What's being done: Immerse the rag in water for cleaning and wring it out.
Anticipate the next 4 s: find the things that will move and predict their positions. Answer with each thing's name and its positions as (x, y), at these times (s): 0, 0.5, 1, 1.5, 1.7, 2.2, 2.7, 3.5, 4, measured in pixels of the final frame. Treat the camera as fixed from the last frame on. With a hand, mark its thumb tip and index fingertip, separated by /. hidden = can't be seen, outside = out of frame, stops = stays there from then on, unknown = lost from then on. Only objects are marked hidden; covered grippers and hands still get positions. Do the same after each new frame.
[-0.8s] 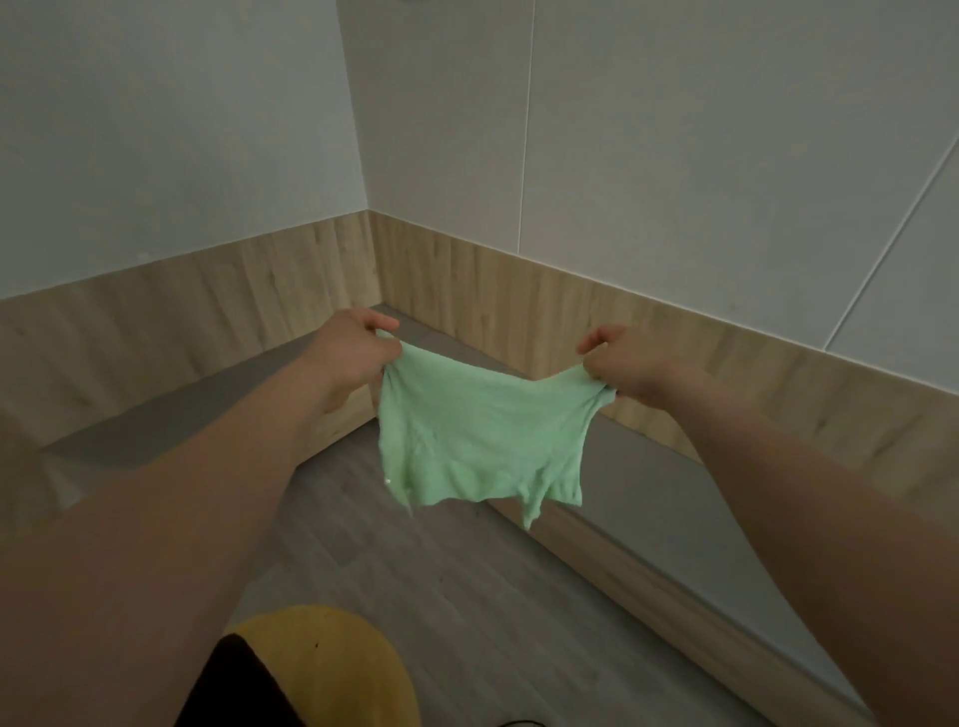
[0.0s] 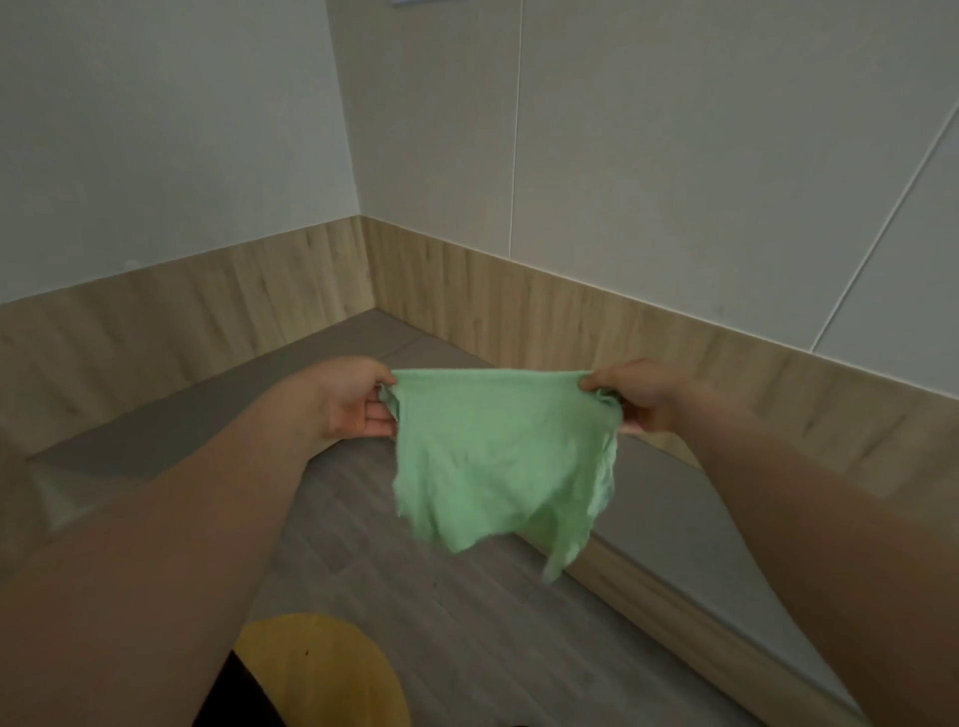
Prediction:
light green rag: (502, 454) (487, 398) (439, 413) (470, 379) (481, 454) (432, 471) (292, 591) outside outside
left hand: (395, 388)/(411, 391) (476, 350)/(484, 342) (421, 333)/(438, 327) (398, 296)/(431, 329) (451, 413)/(433, 387) (402, 450)/(413, 421) (247, 558)/(274, 561) outside outside
right hand: (578, 390)/(580, 394) (539, 295)/(510, 342) (475, 377)/(472, 384) (538, 288)/(502, 322) (519, 396)/(523, 385) (465, 442)/(466, 427) (327, 527)/(310, 539) (326, 702)/(332, 685) outside/(320, 702)

